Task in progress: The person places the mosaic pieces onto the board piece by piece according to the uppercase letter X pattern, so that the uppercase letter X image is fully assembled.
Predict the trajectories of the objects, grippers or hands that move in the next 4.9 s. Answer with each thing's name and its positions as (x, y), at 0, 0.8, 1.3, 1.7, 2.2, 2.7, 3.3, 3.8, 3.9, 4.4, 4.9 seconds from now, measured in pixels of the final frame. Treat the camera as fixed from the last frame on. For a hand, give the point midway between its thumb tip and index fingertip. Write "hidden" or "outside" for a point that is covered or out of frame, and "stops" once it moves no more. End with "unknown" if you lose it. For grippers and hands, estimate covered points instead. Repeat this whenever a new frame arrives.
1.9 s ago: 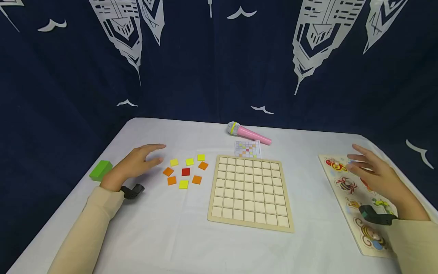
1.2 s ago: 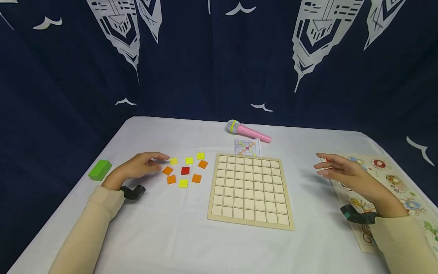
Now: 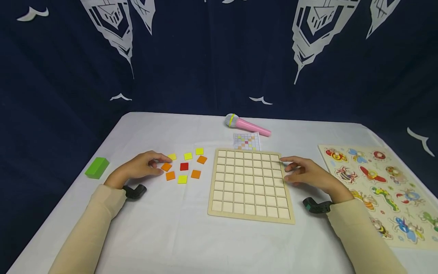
orange square mosaic tile: (166, 167) (165, 167) (165, 163) (168, 160) (178, 156) (194, 156) (209, 157) (219, 157) (221, 157) (227, 158) (230, 158)
left hand: (172, 167) (171, 168) (171, 165) (175, 162) (183, 157) (199, 158) (215, 158) (225, 159) (227, 159) (233, 159) (235, 160)

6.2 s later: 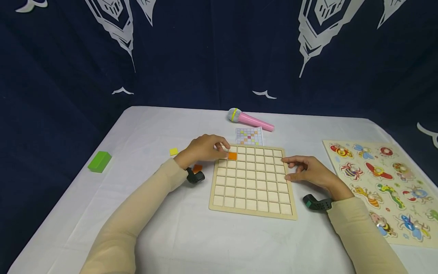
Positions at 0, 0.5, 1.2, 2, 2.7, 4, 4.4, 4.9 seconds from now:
yellow square mosaic tile: (174, 151) (174, 151) (174, 151) (174, 151) (173, 147) (188, 143) (199, 143) (215, 144)
left hand: (233, 153) (221, 151) (191, 139) (178, 147) (176, 148) (191, 144) (201, 145) (218, 145)

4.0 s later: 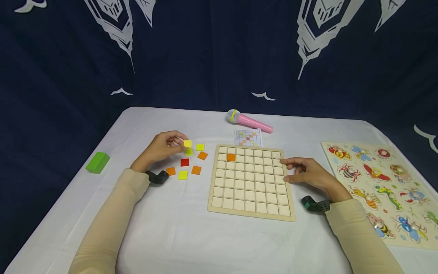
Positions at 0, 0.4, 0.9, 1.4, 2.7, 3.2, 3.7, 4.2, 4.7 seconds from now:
yellow square mosaic tile: (188, 144) (198, 145) (214, 146) (232, 149) (264, 151) (268, 159) stops
left hand: (190, 145) (200, 146) (217, 147) (235, 150) (268, 151) (272, 159) (272, 161) (271, 161) (270, 153)

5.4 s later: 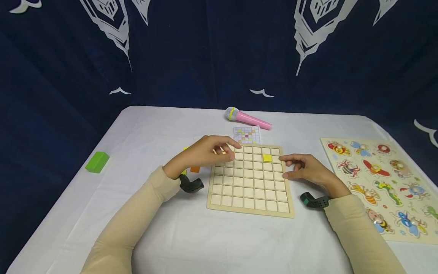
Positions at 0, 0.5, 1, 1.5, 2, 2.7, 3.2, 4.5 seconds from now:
orange square mosaic tile: (170, 170) (170, 170) (170, 170) (170, 170) (171, 170) (172, 166) (176, 159) (220, 155)
left hand: (241, 154) (194, 151) (174, 163) (174, 169) (174, 170) (175, 167) (178, 161) (222, 156)

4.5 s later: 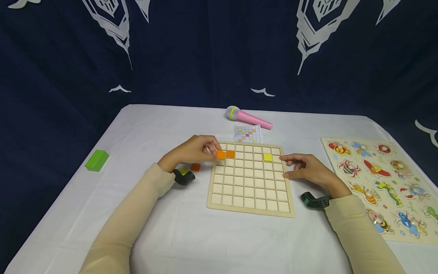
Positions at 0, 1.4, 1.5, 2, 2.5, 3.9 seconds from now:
orange square mosaic tile: (221, 155) (240, 162) stops
left hand: (223, 156) (243, 163) (242, 163) (241, 164) (239, 158) (191, 145)

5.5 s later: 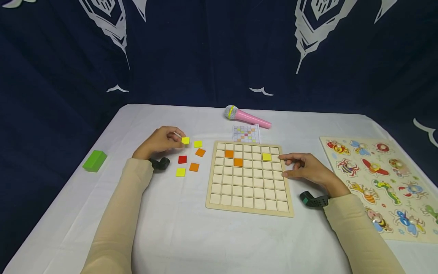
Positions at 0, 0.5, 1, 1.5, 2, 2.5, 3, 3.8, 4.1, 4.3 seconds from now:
yellow square mosaic tile: (185, 140) (193, 137) (207, 138) (224, 145) (238, 152) (249, 159) (254, 163) (258, 164) stops
left hand: (189, 142) (196, 139) (211, 140) (228, 146) (241, 152) (253, 160) (258, 163) stops

